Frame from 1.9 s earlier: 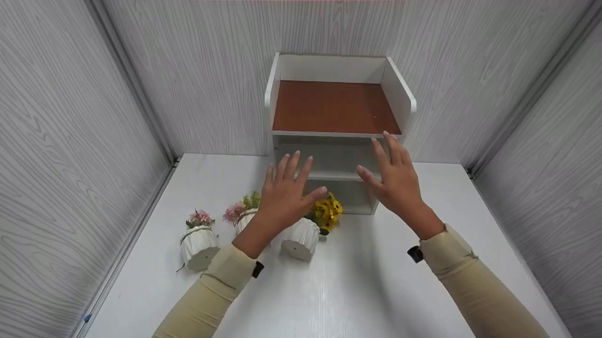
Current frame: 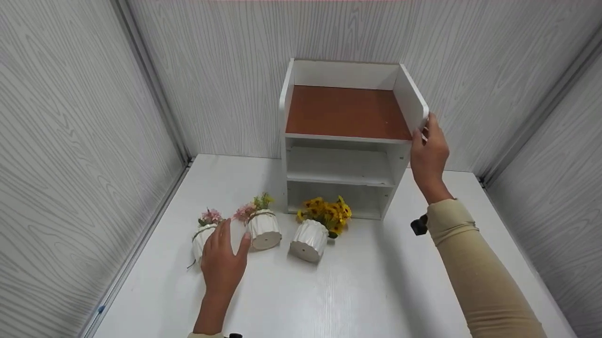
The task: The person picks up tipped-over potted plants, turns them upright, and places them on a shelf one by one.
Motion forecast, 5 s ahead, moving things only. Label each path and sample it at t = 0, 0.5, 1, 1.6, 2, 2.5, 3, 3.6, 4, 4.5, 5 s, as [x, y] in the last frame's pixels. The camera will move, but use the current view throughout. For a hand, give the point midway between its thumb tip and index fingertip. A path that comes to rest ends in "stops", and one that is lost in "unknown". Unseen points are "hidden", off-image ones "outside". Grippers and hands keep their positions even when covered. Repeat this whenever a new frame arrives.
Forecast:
white pot with pink flowers: [204, 238] [204, 238] [211, 239] [214, 238] [214, 237] [214, 239] [212, 244] [210, 251] [207, 256] [210, 253] [216, 246]

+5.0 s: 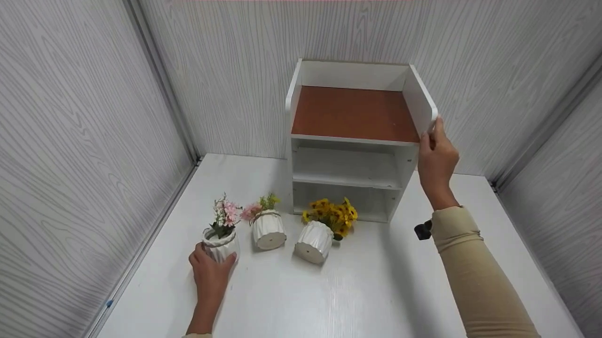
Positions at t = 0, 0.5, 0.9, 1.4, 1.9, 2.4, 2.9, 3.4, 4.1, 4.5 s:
white pot with pink flowers: [221, 245] [225, 240] [229, 239] [229, 238] [229, 237] [229, 237] [229, 237] [226, 235] [241, 218] [264, 203]
left hand: [214, 244] [220, 240] [223, 240] [224, 240] [224, 233] [224, 231] [225, 231] [220, 229] [236, 211] [257, 198]

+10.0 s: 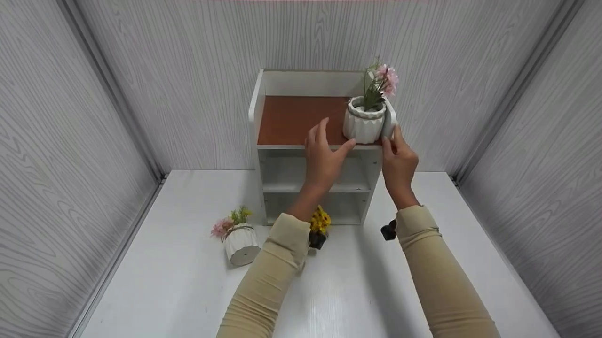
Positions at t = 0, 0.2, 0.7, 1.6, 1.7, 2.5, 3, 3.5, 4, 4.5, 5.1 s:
white pot with pink and yellow flowers: [241, 243] [241, 243] [241, 243] [241, 243] [241, 243] [244, 238] [237, 241] [236, 246] [238, 251] [239, 258] [240, 260]
left hand: [337, 125] [329, 132] [294, 161] [239, 221] [238, 225] [241, 234] [232, 238] [230, 245] [233, 252] [232, 258] [231, 259]

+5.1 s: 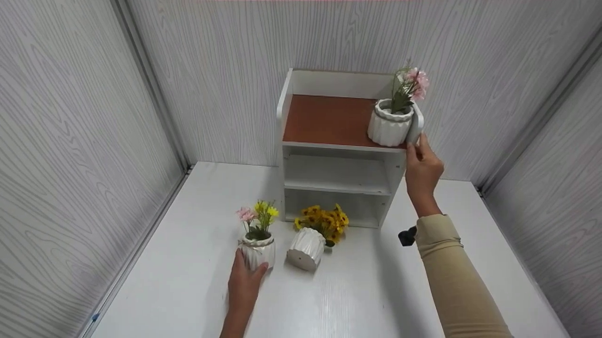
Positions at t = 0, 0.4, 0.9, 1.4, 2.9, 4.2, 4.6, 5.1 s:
white pot with pink and yellow flowers: [259, 251] [258, 249] [260, 247] [262, 246] [261, 243] [262, 242] [260, 242] [263, 229]
left hand: [249, 250] [249, 248] [253, 244] [253, 244] [255, 234] [257, 234] [255, 233] [257, 220]

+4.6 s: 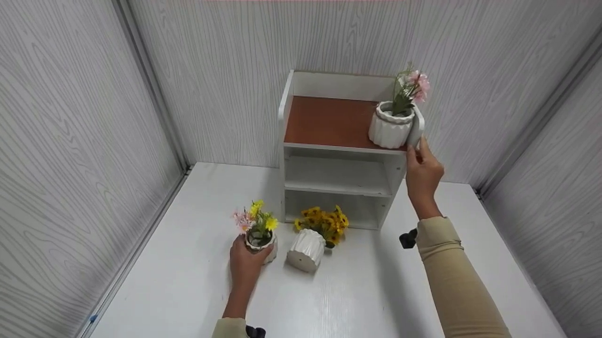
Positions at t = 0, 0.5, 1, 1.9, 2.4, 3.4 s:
white pot with pink and yellow flowers: [261, 243] [264, 230] [275, 214] [306, 172] [320, 152] [347, 129]
left hand: [255, 234] [257, 221] [268, 204] [300, 162] [314, 137] [342, 116]

